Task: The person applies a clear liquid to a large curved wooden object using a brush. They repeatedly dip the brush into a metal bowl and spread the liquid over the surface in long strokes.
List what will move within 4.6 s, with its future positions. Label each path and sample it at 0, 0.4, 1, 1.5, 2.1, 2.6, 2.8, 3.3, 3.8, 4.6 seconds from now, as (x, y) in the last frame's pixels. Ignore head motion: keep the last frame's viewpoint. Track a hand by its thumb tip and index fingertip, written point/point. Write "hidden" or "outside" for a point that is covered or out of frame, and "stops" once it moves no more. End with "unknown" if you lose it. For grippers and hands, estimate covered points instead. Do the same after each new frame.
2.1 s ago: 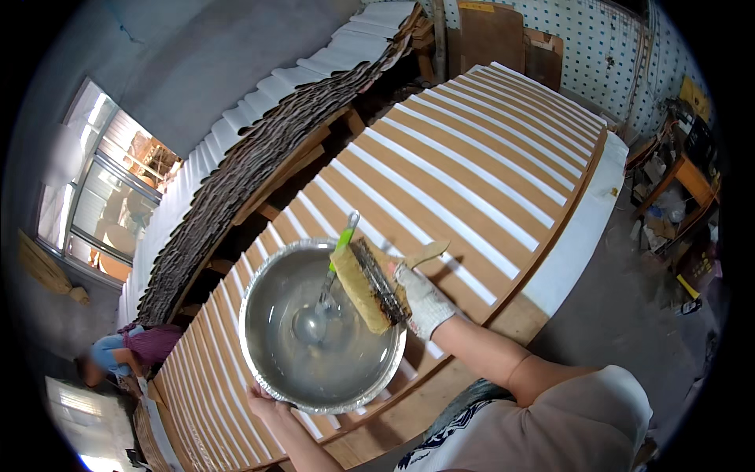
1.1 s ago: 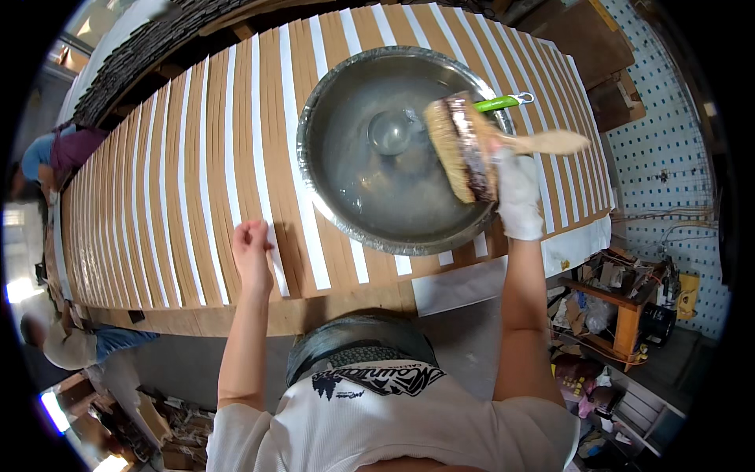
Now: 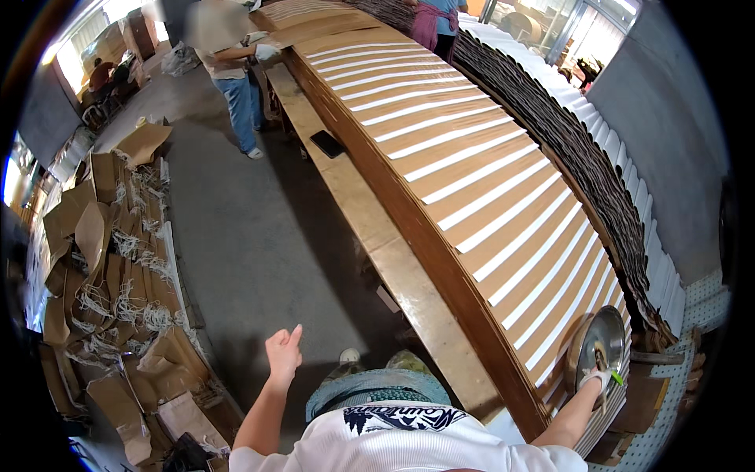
wide wooden-handled brush: (593, 360) (585, 234) (426, 103) (396, 97) (457, 85) (434, 80) (379, 96) (358, 101) (354, 114) (421, 113)
left hand: (299, 326)/(286, 347) (263, 281)/(264, 306) (257, 177)/(259, 179) (330, 124)/(344, 115) (319, 129)/(334, 128) (318, 128)/(335, 126) (322, 126)/(340, 122) (323, 115)/(339, 108) (329, 111)/(333, 108) (343, 128)/(327, 113)
right hand: (611, 371)/(603, 366) (600, 236)/(594, 234) (431, 99)/(435, 108) (399, 99)/(409, 97) (459, 87)/(468, 87) (437, 86)/(438, 81) (386, 101)/(388, 95) (369, 106)/(369, 100) (364, 116)/(368, 112) (426, 118)/(434, 122)

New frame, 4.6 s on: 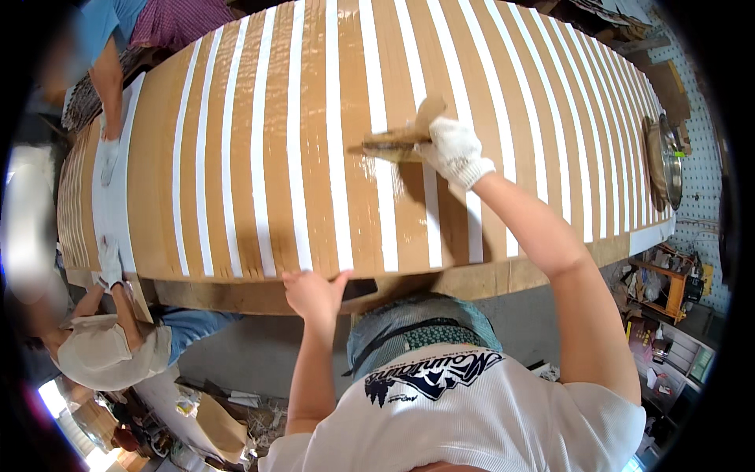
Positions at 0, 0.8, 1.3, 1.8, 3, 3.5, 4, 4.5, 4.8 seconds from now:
wide wooden-handled brush: (398, 144) (371, 42) (444, 222) (449, 249) outside outside outside outside outside
left hand: (351, 274)/(303, 280) (351, 284)/(294, 286) (344, 269)/(293, 271) (344, 266)/(307, 278) (349, 299)/(293, 293) (349, 296)/(297, 288) (353, 296)/(303, 288) (360, 286)/(304, 285) (362, 285)/(307, 287)
right hand: (419, 146)/(431, 137) (395, 45)/(392, 34) (458, 221)/(461, 213) (464, 243)/(467, 235) outside outside outside outside outside

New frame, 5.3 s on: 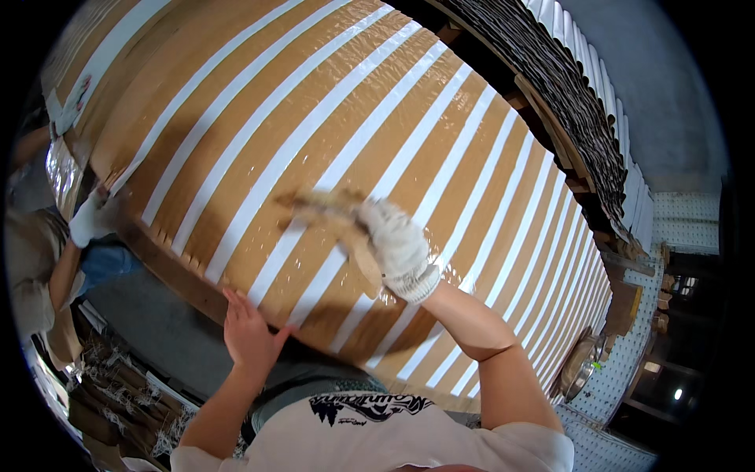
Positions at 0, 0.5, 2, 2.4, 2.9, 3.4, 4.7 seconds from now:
wide wooden-handled brush: (334, 217) (306, 286) (408, 301) (449, 246) (517, 113) (498, 79) (344, 215)
left hand: (292, 331)/(241, 294) (281, 324)/(244, 280) (272, 305)/(234, 286) (267, 306)/(226, 287) (255, 322)/(204, 284) (260, 332)/(210, 290) (271, 325)/(223, 285)
right hand: (364, 218)/(366, 201) (338, 293)/(331, 273) (421, 327)/(422, 308) (464, 265)/(474, 259) (527, 129)/(534, 129) (506, 89)/(513, 86) (383, 213)/(377, 188)

